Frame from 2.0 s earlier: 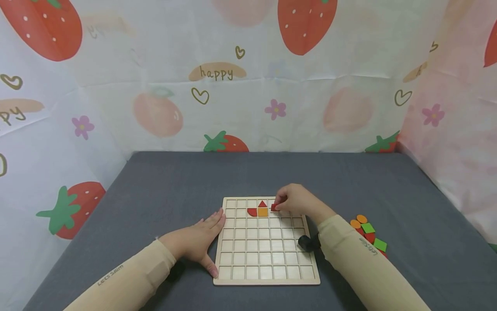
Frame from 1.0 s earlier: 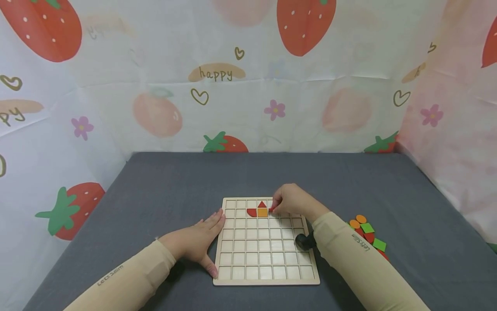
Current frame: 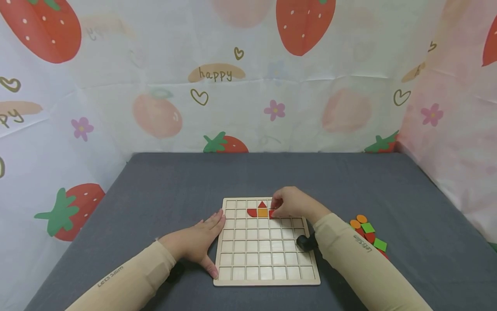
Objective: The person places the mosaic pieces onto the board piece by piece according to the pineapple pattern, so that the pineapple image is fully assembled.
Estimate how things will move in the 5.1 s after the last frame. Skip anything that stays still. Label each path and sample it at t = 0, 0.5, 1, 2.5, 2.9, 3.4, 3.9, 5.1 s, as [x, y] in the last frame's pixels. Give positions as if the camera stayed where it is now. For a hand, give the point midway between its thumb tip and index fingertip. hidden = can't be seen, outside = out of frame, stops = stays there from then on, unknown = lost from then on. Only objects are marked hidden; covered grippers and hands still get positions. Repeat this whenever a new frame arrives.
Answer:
right hand: [267, 211] [267, 209] [265, 210] [268, 209] [271, 208] [274, 203] [291, 197] [333, 206]

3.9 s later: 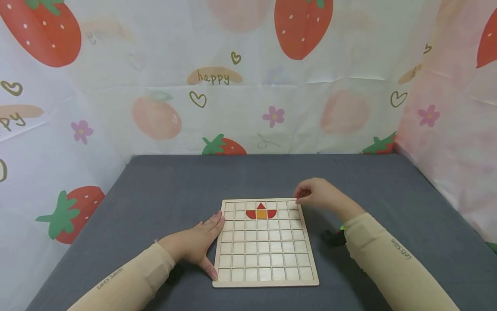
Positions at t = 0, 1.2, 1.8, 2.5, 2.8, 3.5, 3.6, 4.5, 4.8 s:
right hand: [289, 198] [331, 207] [339, 216] [342, 225] [345, 228] stops

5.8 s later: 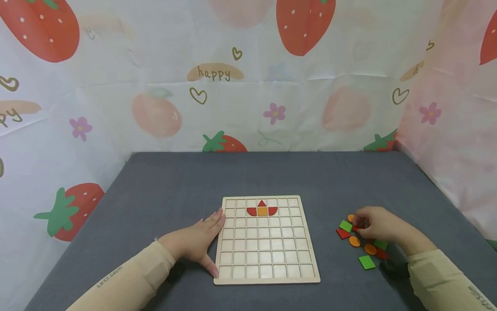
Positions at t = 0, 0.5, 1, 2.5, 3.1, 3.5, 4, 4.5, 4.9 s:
red quarter-circle mosaic piece: [355, 228] [352, 225] [349, 218] [276, 210] [260, 216] [254, 217] [253, 218] [251, 223] [251, 224]
right hand: [346, 225] [344, 222] [341, 217] [274, 207] [259, 212] [255, 213] [254, 214] [252, 220] [250, 221]

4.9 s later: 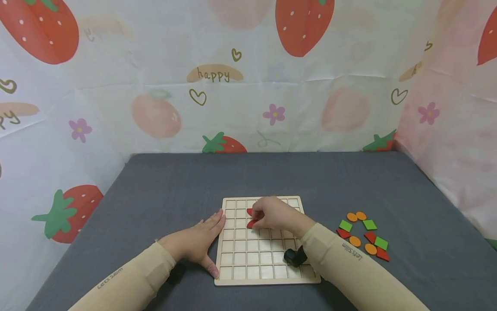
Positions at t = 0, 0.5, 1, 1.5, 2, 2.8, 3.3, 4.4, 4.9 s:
right hand: [250, 222] [250, 221] [252, 217] [261, 208] [285, 200] [328, 201] [342, 203] [348, 213] [349, 210]

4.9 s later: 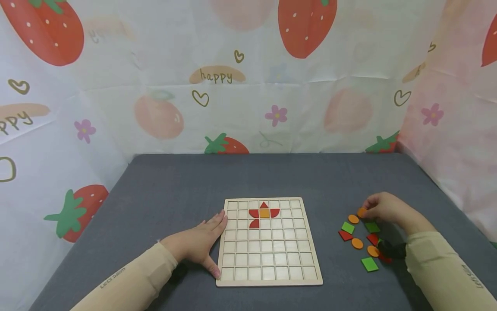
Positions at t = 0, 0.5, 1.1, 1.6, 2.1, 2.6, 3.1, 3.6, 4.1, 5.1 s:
orange round mosaic piece: [362, 213] [347, 207] [311, 206] [281, 211] [267, 219] [265, 223] stops
right hand: [351, 212] [337, 205] [304, 203] [278, 206] [265, 214] [262, 217] [263, 216] [276, 210] [307, 210] [334, 228]

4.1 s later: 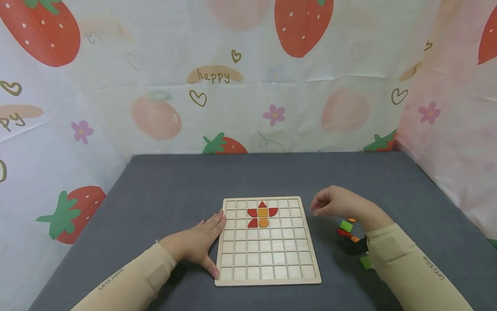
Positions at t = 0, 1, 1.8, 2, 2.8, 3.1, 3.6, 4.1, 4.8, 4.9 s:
red quarter-circle mosaic piece: [343, 233] [342, 235] [341, 235] [340, 233] [340, 230] [336, 226] [319, 221] [302, 218] [279, 220] [277, 220]
right hand: [305, 209] [332, 227] [333, 229] [332, 229] [331, 227] [327, 224] [313, 217] [295, 215] [274, 214] [272, 214]

